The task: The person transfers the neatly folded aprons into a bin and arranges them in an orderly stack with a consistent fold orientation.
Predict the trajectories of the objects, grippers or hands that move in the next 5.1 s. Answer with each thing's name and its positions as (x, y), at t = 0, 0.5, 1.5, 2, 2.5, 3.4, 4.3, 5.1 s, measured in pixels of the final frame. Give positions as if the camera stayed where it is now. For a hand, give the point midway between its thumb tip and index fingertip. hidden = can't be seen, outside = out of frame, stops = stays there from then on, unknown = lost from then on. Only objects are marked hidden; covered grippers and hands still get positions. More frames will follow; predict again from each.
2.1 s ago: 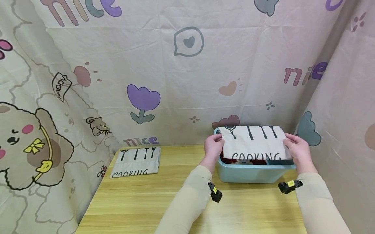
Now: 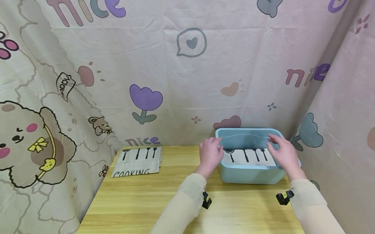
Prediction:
left hand: (219, 143) (212, 146) (186, 153) (176, 157) (166, 160) (150, 164) (150, 168) (156, 175)
right hand: (267, 140) (263, 143) (248, 148) (240, 151) (229, 154) (216, 157) (201, 168) (195, 170)

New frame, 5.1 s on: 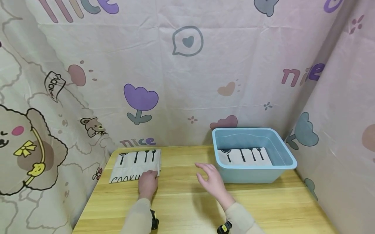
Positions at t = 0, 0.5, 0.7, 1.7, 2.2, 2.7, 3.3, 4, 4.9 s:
folded white apron with utensil print: (137, 165) (146, 171) (150, 172) (174, 178) (178, 180) stops
left hand: (152, 177) (163, 182) (167, 184) (192, 195) (196, 197) (190, 187) (172, 179) (155, 176) (145, 177)
right hand: (192, 171) (194, 171) (194, 172) (198, 173) (201, 174) stops

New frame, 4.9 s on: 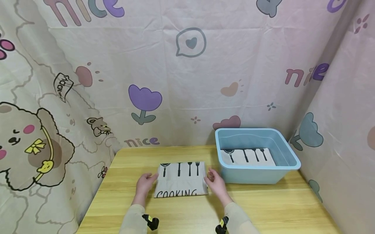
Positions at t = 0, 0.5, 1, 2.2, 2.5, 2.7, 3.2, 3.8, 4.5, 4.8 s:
folded white apron with utensil print: (181, 179) (181, 179) (181, 179) (181, 179) (181, 179) (181, 179) (180, 180) (177, 177) (172, 168) (170, 165)
left hand: (149, 176) (150, 176) (152, 176) (152, 177) (152, 177) (153, 178) (152, 179) (147, 176) (141, 167) (139, 162)
right hand: (203, 175) (203, 176) (204, 175) (203, 176) (202, 177) (201, 177) (200, 177) (198, 173) (195, 165) (195, 161)

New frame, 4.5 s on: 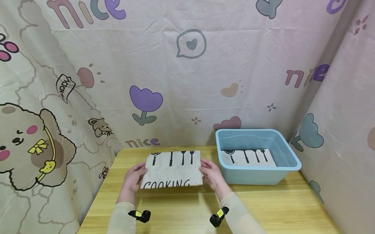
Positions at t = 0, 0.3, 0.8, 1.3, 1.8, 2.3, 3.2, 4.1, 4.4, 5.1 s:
folded white apron with utensil print: (173, 169) (171, 165) (175, 158) (188, 152) (204, 150) (218, 148) (242, 144) (253, 146) stops
left hand: (142, 168) (140, 163) (143, 155) (154, 149) (170, 145) (185, 143) (211, 140) (223, 142) stops
right hand: (196, 165) (195, 161) (201, 153) (215, 149) (231, 147) (244, 144) (268, 138) (278, 141) stops

